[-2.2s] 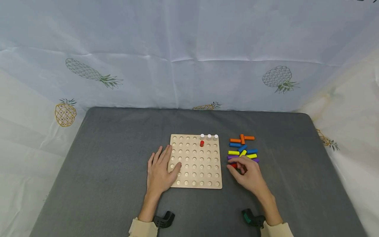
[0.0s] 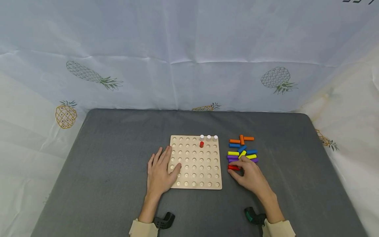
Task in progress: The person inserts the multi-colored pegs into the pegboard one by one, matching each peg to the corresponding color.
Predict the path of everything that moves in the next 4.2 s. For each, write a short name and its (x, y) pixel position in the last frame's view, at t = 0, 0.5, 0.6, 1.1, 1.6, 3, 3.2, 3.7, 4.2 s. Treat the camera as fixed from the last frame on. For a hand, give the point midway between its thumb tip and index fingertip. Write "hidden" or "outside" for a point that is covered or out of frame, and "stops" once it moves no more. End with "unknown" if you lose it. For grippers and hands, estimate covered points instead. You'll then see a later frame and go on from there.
red peg: (234, 168) (233, 168) (233, 168) (230, 162) (224, 156) (212, 145) (211, 144) stops
right hand: (230, 172) (229, 170) (229, 169) (226, 164) (222, 159) (210, 147) (209, 146) stops

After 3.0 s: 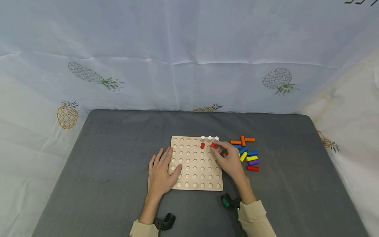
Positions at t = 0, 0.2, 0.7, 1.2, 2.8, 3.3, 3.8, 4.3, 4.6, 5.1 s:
right hand: (211, 148) (210, 147) (208, 147) (208, 147) (218, 157) (225, 162) (239, 166) (253, 167) (255, 168) (252, 172)

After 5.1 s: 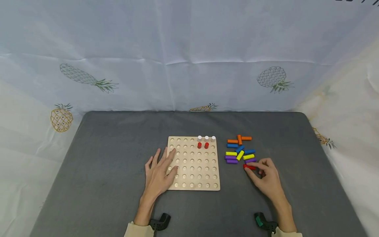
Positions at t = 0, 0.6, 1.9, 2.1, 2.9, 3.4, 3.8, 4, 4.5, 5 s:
red peg: (250, 167) (250, 167) (248, 164) (248, 163) (244, 160) (239, 156) (233, 152) (231, 152) (224, 148) (218, 146)
right hand: (249, 170) (248, 169) (247, 167) (247, 167) (245, 164) (239, 159) (232, 156) (230, 154) (223, 151) (217, 148)

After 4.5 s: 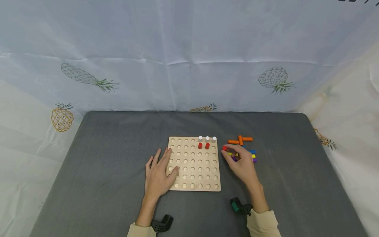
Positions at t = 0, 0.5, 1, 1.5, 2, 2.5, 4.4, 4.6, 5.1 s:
red peg: (225, 149) (219, 146) (216, 146) stops
right hand: (224, 151) (218, 149) (215, 149) (214, 149) (214, 149) (214, 148) (227, 154) stops

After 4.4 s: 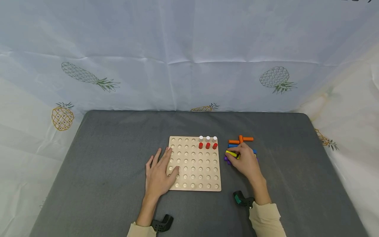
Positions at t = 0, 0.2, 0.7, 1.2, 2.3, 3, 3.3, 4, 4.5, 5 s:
yellow peg: (231, 153) (231, 153) (231, 152) (231, 152) (226, 149) (220, 150) (219, 150) (213, 150) (206, 150) (202, 150)
purple peg: (229, 163) (229, 163) (232, 169) (235, 172) stops
right hand: (228, 154) (227, 154) (227, 153) (227, 153) (226, 152) (221, 153) (218, 153) (212, 154) (205, 154) (201, 153)

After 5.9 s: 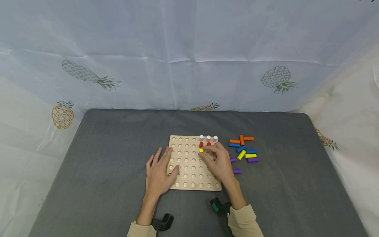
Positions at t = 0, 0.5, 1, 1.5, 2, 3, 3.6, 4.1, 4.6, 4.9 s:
right hand: (200, 154) (200, 153) (199, 153) (202, 152) (213, 151) (242, 150) (243, 153) stops

